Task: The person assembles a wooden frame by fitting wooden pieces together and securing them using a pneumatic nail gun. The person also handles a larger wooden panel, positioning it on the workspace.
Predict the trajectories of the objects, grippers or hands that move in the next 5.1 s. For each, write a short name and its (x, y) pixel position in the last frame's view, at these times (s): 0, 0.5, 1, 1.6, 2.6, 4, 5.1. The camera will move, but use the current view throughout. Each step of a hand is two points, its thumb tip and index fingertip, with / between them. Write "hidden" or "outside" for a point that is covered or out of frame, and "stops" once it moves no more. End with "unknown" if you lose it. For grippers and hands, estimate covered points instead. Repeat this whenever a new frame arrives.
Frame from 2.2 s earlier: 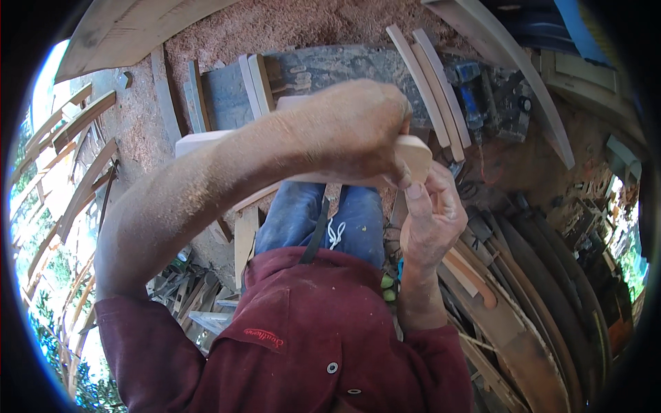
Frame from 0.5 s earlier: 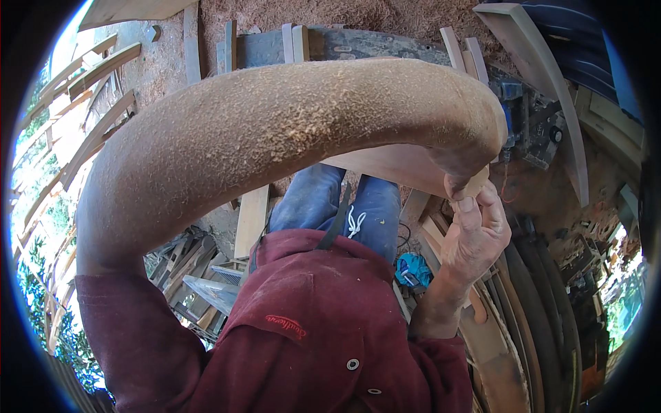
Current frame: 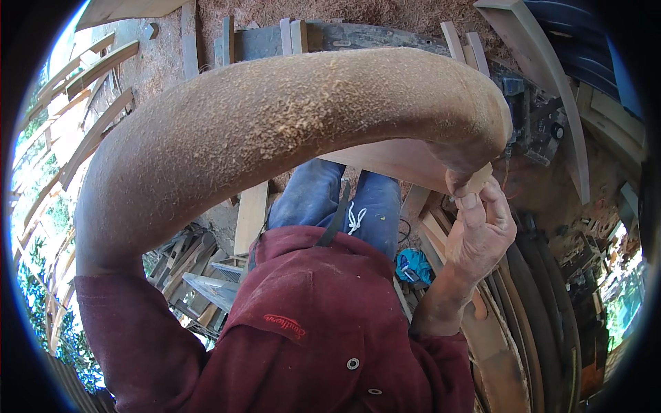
curved wooden end piece: (377, 157) (371, 165) (368, 154) (368, 157) (384, 167) (336, 137) (369, 140)
L-shaped wooden frame: hidden hidden hidden hidden (456, 114) (427, 111) (462, 141)
left hand: (443, 188)/(438, 135) (440, 190)/(434, 139) (441, 192)/(435, 143) (443, 193)/(436, 145) (430, 199)/(439, 143) (431, 216)/(417, 162) (418, 213)/(425, 162)
right hand: (465, 192)/(471, 174) (466, 193)/(470, 172) (467, 190)/(473, 169) (466, 191)/(475, 168) (435, 196)/(472, 154) (456, 186)/(474, 143) (499, 119)/(511, 116)

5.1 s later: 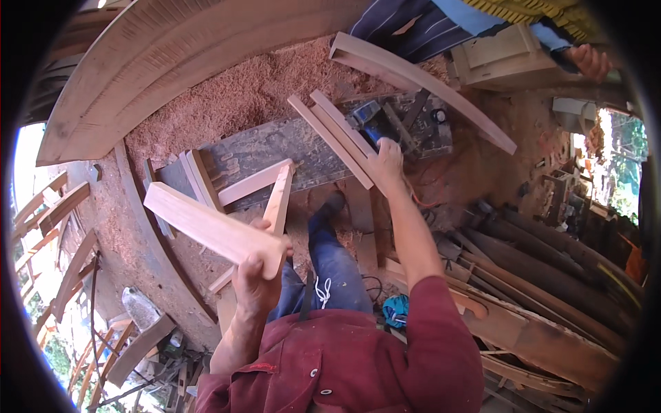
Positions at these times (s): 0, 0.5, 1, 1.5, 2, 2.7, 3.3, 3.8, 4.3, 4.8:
curved wooden end piece: (212, 227) (173, 355) (178, 316) (182, 298) (187, 278) (198, 284) (208, 290) (207, 286) (212, 295) (214, 307)
L-shaped wooden frame: (279, 196) (266, 297) (227, 286) (222, 262) (223, 249) (234, 247) (237, 262) (232, 262) (234, 269) (239, 275)
blue pneumatic nail gun: (376, 126) (397, 144) (388, 236) (371, 212) (363, 208) stops
metal try square: (414, 112) (414, 112) (414, 112) (414, 112) (414, 112) (434, 97) (377, 199) (277, 181) (269, 182) (269, 182)
black tape measure: (439, 116) (439, 116) (439, 116) (439, 116) (439, 116) (452, 90) (398, 184) (279, 172) (295, 172) (295, 172)
bunch of short wooden slats: (199, 180) (199, 180) (199, 180) (199, 180) (199, 180) (199, 180) (199, 180) (199, 180) (210, 214) (231, 219)
left hand: (253, 259)/(271, 224) (200, 392)/(196, 349) (196, 323)/(194, 304) (192, 293)/(187, 282) (191, 284)/(193, 273) (206, 280)/(211, 274) (218, 287)/(213, 276) (219, 287)/(216, 273) (224, 298)/(219, 282) (225, 308)/(219, 296)
right hand: (372, 149)/(381, 141) (393, 165)/(399, 159) (382, 247)/(388, 243) (362, 217)/(363, 208) (418, 143)/(430, 140) (442, 105)/(455, 93) (366, 215)/(361, 198) (269, 206)/(268, 201) (218, 209)/(206, 206) (256, 179)/(253, 159)

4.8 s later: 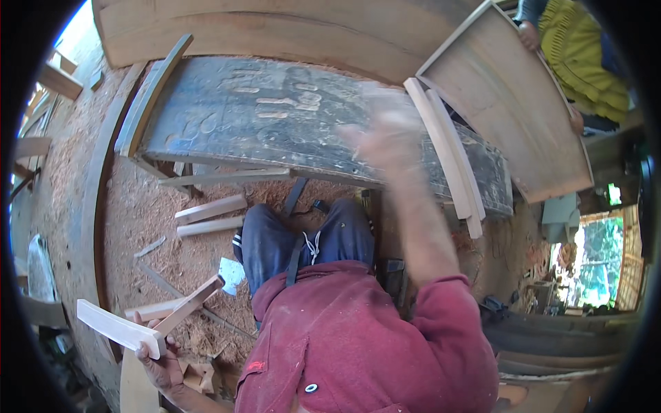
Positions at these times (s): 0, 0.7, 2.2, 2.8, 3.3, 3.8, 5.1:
curved wooden end piece: (119, 327) (110, 316) (111, 295) (100, 299) (108, 300) (93, 304) (110, 280)
L-shaped wooden frame: (192, 303) (193, 296) (191, 281) (178, 276) (184, 275) (173, 276) (191, 269)
bunch of long curved wooden slats: (449, 155) (326, 237) (304, 196) stops
large rimmed wooden panel: (508, 103) (508, 103) (452, 83) (408, 101) (431, 83) (514, 111) (495, 4)
left hand: (141, 344)/(137, 317) (131, 337)/(128, 301) (126, 302)/(129, 285) (112, 304)/(117, 289) (115, 304)/(129, 293) (113, 315)/(113, 284) (124, 288)/(127, 265)
right hand: (348, 134)/(369, 101) (350, 265)/(344, 225) (554, 77)/(555, 69) (501, 69)/(504, 65) (542, 84)/(546, 81) (584, 72)/(584, 73) (367, 261)/(366, 255)

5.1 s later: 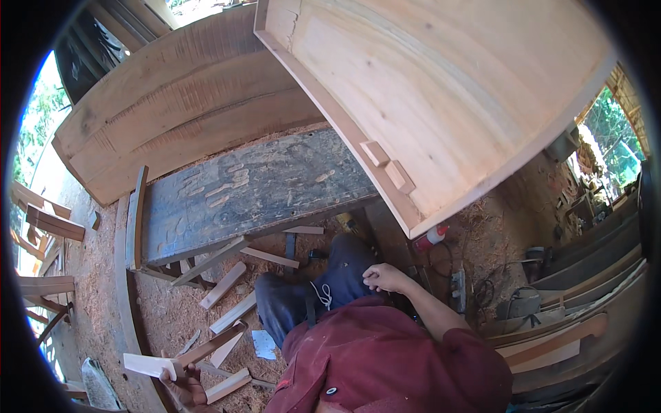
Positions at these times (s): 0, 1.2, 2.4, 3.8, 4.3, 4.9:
curved wooden end piece: (151, 366) (155, 371) (161, 379) (155, 377) (157, 360) (161, 354)
L-shaped wooden frame: (214, 344) (217, 351) (222, 358) (210, 352) (221, 340) (227, 340)
pair of small wooden blocks: (387, 165) (387, 165) (387, 165) (387, 165) (343, 251) (459, 272)
left hand: (162, 368)/(163, 354) (167, 373)/(168, 357) (173, 382)/(174, 369) (166, 375)/(166, 359) (168, 364)/(170, 347) (170, 357)/(174, 341)
right hand: (366, 283)/(365, 278) (373, 279)/(372, 272) (436, 123)/(405, 122) (341, 307)/(327, 286) (335, 273)/(338, 252) (461, 280)/(462, 266)

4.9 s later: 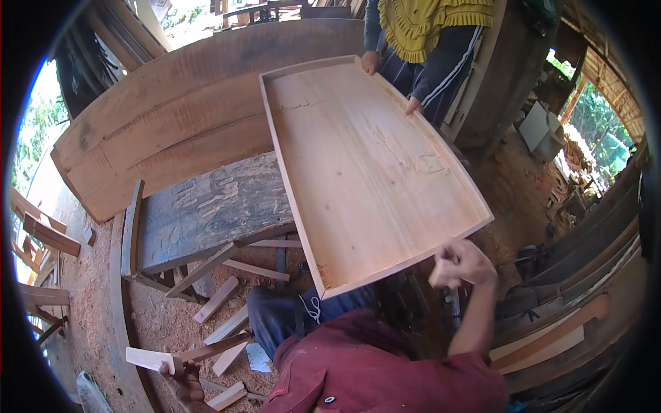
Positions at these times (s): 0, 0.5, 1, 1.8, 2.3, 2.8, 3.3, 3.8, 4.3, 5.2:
curved wooden end piece: (152, 360) (151, 358) (160, 368) (147, 369) (148, 387) (134, 408) (69, 366) hidden hidden (239, 274)
L-shaped wooden frame: (217, 348) (214, 349) (211, 352) (210, 351) (205, 362) (194, 386) (157, 334) (177, 220) (308, 83) (319, 164)
large rimmed wooden panel: (367, 170) (361, 178) (389, 161) (406, 116) (328, 139) (325, 192) (336, 170) (319, 172) stops
left hand: (161, 363)/(165, 349) (161, 361)/(172, 353) (169, 370)/(173, 356) (160, 371)/(161, 356) (160, 388)/(160, 372) (140, 406)/(139, 393) (89, 384)/(82, 360) unknown
right hand: (441, 273)/(441, 260) (476, 210)/(479, 202) (527, 182)/(536, 167) (568, 95)/(586, 72) (559, 128)/(575, 116) (502, 212)/(503, 202) (495, 212)/(498, 212) (287, 254)/(296, 172) (277, 121)/(280, 98) (316, 258)/(300, 228)

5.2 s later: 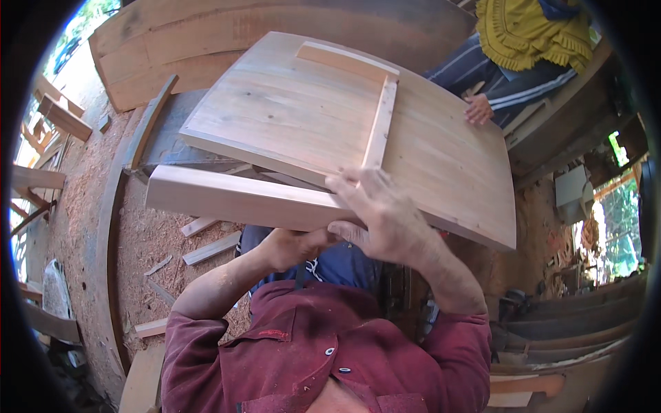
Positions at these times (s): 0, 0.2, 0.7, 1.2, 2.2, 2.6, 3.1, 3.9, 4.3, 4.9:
curved wooden end piece: (253, 200) (275, 195) (318, 225) (336, 259) (316, 162) (317, 156) (317, 158) (301, 149) (316, 153) (326, 155)
L-shaped wooden frame: (382, 119) (380, 138) (377, 143) (377, 143) (384, 119) (384, 115) (385, 113) (386, 96) (387, 100) (401, 119)
left hand: (332, 230)/(334, 233) (347, 247)/(356, 238) (275, 280)/(293, 248) (329, 282)/(341, 240) (300, 176)/(333, 150) (310, 171)/(339, 145) (328, 172)/(352, 149) (345, 172)/(370, 147) (338, 171)/(373, 144) (330, 170)/(365, 148)
right hand: (346, 215)/(343, 176) (361, 245)/(366, 212) (364, 258)/(377, 237) (348, 254)/(355, 242) (353, 168)/(344, 140) (360, 156)/(345, 130) (359, 152)/(345, 127) (364, 138)/(357, 128) (369, 142)/(352, 126) (400, 213)/(402, 198)

